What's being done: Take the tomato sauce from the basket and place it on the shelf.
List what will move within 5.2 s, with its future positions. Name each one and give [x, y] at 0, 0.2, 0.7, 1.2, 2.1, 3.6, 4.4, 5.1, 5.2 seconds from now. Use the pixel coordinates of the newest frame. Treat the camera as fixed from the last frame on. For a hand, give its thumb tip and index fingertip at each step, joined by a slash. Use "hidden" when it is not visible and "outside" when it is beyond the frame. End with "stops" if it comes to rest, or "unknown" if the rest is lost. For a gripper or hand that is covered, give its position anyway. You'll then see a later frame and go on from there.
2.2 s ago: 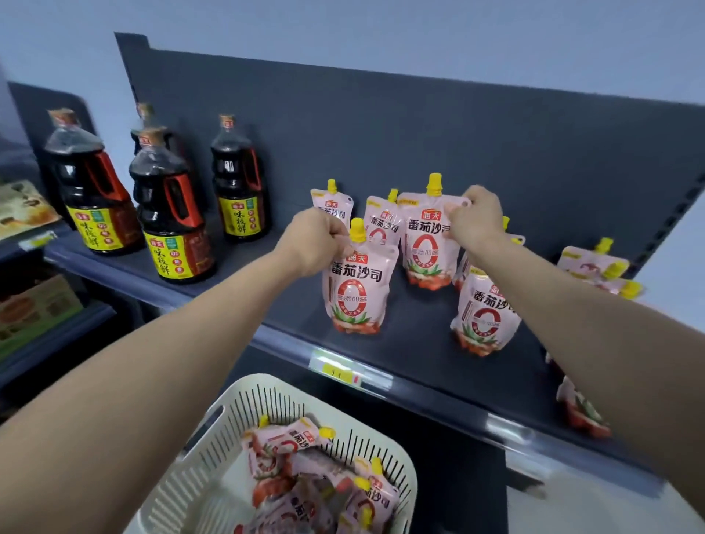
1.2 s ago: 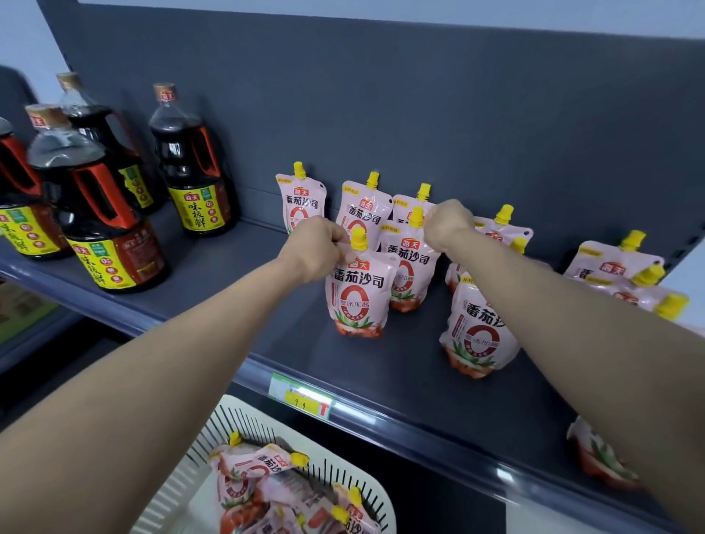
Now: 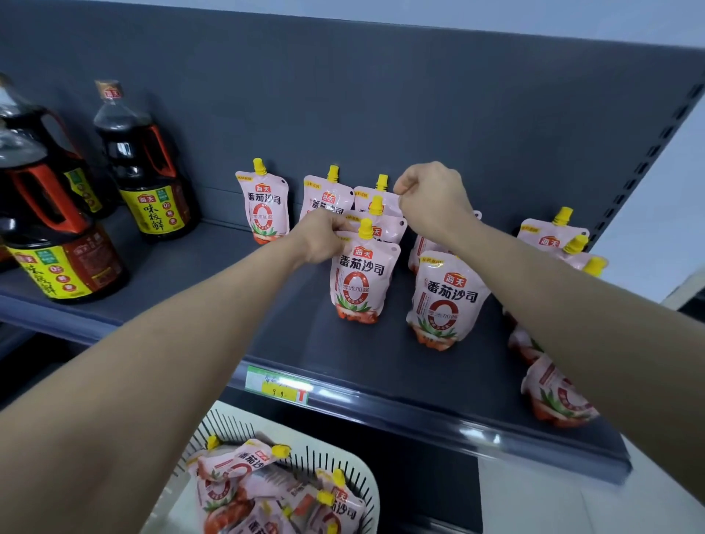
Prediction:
pink tomato sauce pouch: [235, 462] [235, 462] [235, 462] [235, 478] [227, 433] [349, 312] [359, 328] stops
pink tomato sauce pouch: [273, 484] [273, 484] [273, 484] [275, 489] [275, 486] [456, 351] [437, 355] stops
left hand: [345, 249]/[352, 237] [323, 239]/[331, 226] [209, 446]/[225, 434] [216, 480]/[233, 439] [204, 423]/[206, 424] [333, 290]/[340, 280] [342, 322]/[352, 304] [250, 399]/[255, 386] [224, 449]/[231, 435]
right hand: [418, 199]/[399, 195] [406, 207]/[387, 198] [273, 441]/[281, 434] [299, 528]/[299, 496] [289, 451]/[288, 450] [484, 301]/[464, 288] [433, 273]/[429, 259] [271, 419]/[270, 402] [256, 461]/[259, 442]

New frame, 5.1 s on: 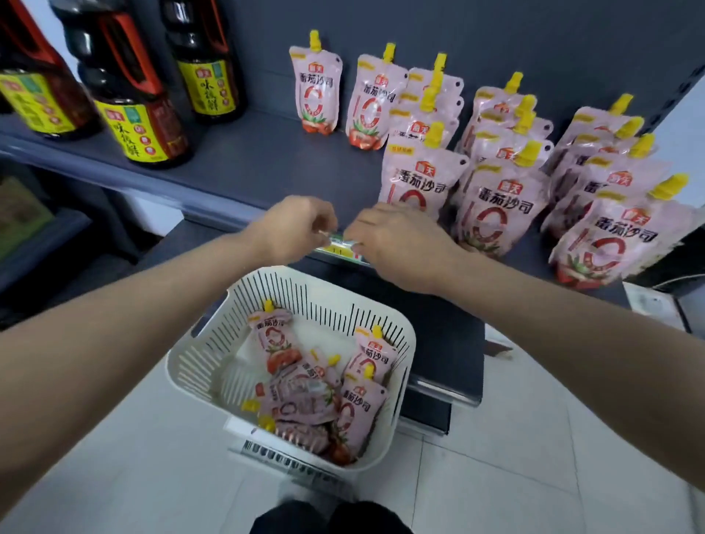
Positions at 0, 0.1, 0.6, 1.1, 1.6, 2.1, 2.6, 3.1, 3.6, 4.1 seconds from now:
pink tomato sauce pouch: [301, 394] [301, 394] [301, 394] [303, 398] [309, 391] [295, 373] [285, 353] [252, 230] [280, 118] [288, 120]
pink tomato sauce pouch: [372, 356] [372, 356] [372, 356] [364, 355] [356, 354] [357, 352] [355, 340] [336, 177] [356, 85] [354, 103]
left hand: [326, 238]/[330, 230] [302, 280]/[305, 272] [261, 376]/[267, 374] [271, 390]/[305, 372] [305, 371]/[314, 370] [300, 350]/[297, 357] [285, 323]/[292, 311] [254, 190]/[241, 201] [268, 90]/[266, 89] [280, 92]/[280, 95]
right hand: [354, 240]/[349, 234] [333, 282]/[331, 274] [348, 363]/[346, 372] [371, 367]/[383, 345] [372, 358]/[372, 339] [366, 357]/[374, 336] [379, 336]/[373, 327] [374, 127]/[359, 137] [390, 25]/[381, 29] [379, 62]/[371, 60]

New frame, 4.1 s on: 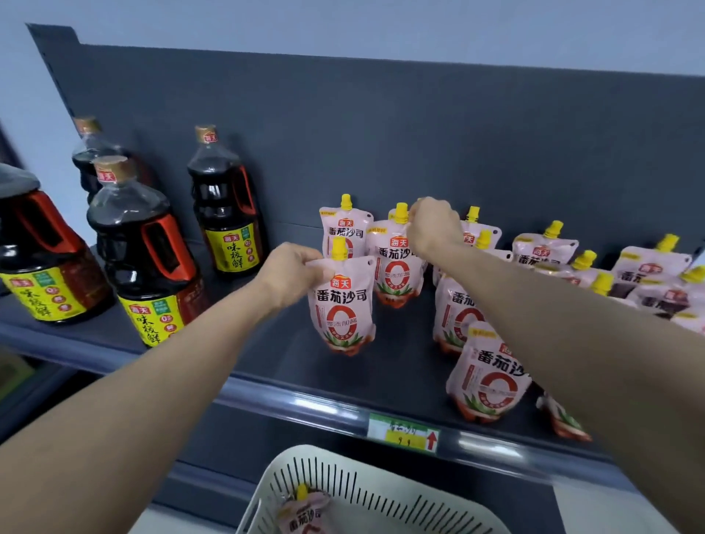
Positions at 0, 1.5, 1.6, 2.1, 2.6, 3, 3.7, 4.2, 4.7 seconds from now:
pink tomato sauce pouch: [343, 303] [395, 305] stops
pink tomato sauce pouch: [397, 262] [398, 249] [398, 248] [397, 244] [402, 245] [401, 202] [403, 152] [392, 168] [395, 225]
left hand: [330, 273]/[333, 280] [390, 275]/[393, 272] [390, 275]/[395, 269] [389, 282]/[396, 266] [391, 248]/[390, 248] [352, 222]/[359, 214] [352, 186]/[354, 164] [339, 203]/[358, 168] [367, 253]/[375, 233]
right hand: [425, 230]/[414, 226] [416, 238]/[423, 243] [415, 242]/[425, 248] [419, 245]/[421, 239] [411, 244]/[425, 249] [426, 166]/[422, 179] [458, 136]/[453, 129] [438, 140]/[432, 141] [409, 204]/[405, 204]

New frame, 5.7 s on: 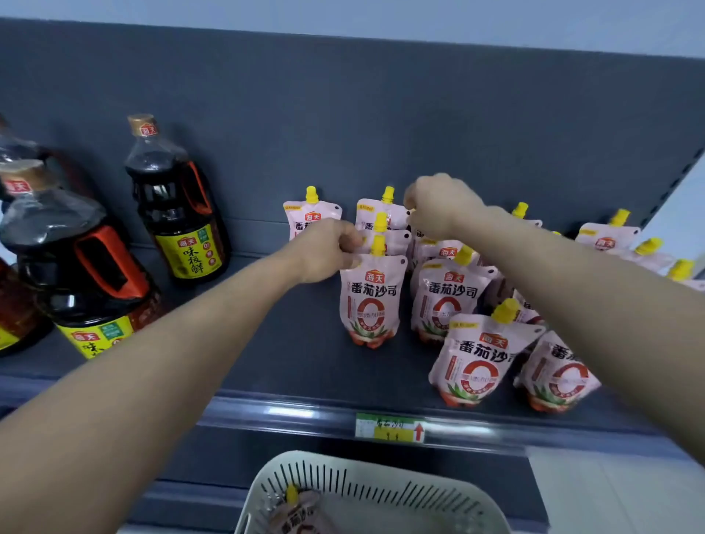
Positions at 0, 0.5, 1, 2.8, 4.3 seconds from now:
pink tomato sauce pouch: [295, 515] [295, 515] [295, 515] [317, 524] [263, 335]
pink tomato sauce pouch: hidden outside outside outside [372, 352]
left hand: [357, 260]/[362, 249] [373, 337]/[388, 321] outside [311, 517]/[308, 506] [243, 297]/[248, 290]
right hand: [424, 214]/[416, 209] [431, 328]/[424, 313] outside [392, 528]/[383, 522] [406, 344]/[387, 333]

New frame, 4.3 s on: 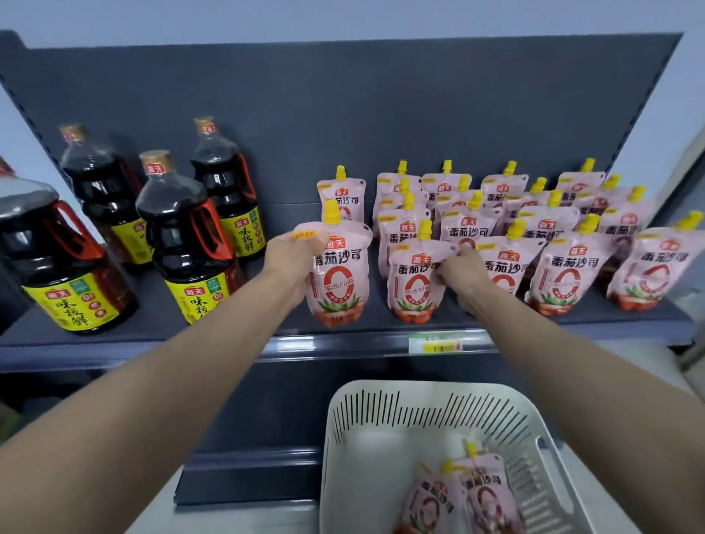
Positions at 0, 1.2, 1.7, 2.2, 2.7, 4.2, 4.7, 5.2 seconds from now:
pink tomato sauce pouch: [336, 273] [337, 227] [339, 229] [343, 216] stops
pink tomato sauce pouch: [430, 504] [430, 504] [430, 504] [430, 504] [430, 504] [423, 522] [410, 449] [381, 334]
pink tomato sauce pouch: [487, 495] [487, 495] [487, 495] [487, 495] [487, 495] hidden [479, 442] [461, 298]
left hand: [326, 238]/[329, 232] [330, 213]/[334, 204] [335, 217]/[336, 207] [339, 210]/[343, 187] [490, 396]/[489, 364] [413, 493]/[412, 492] [393, 420]/[399, 410] [333, 306]/[356, 303]
right hand: [444, 268]/[430, 259] [399, 184]/[388, 185] [398, 188]/[387, 191] [408, 204]/[402, 199] [497, 378]/[491, 364] unknown

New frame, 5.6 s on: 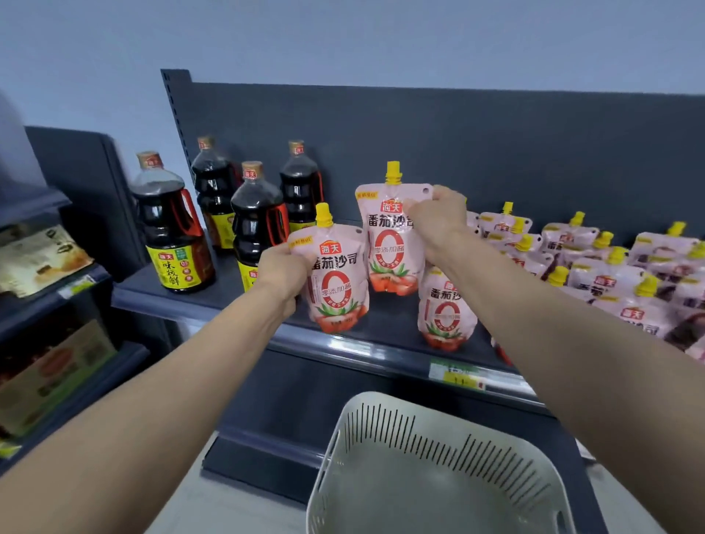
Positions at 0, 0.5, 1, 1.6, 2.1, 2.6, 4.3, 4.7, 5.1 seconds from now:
pink tomato sauce pouch: [333, 277] [326, 265] [341, 270] [360, 275] [378, 285] [384, 286] stops
pink tomato sauce pouch: [392, 238] [376, 255] [384, 260] [356, 255] [356, 255] [356, 255] [366, 235] [371, 206] [403, 166]
left hand: [311, 257]/[322, 249] [316, 247]/[321, 245] [329, 252]/[333, 249] [347, 258]/[354, 255] [368, 269]/[373, 265] [357, 277]/[378, 268] [350, 221]/[351, 220] [355, 182]/[357, 179] [380, 213]/[382, 189]
right hand: [406, 208]/[406, 208] [393, 230]/[394, 224] [405, 229]/[404, 236] [421, 226]/[414, 226] [424, 218]/[416, 220] [423, 218]/[415, 220] [385, 207]/[392, 202] [378, 192]/[373, 193] [423, 155]/[426, 152]

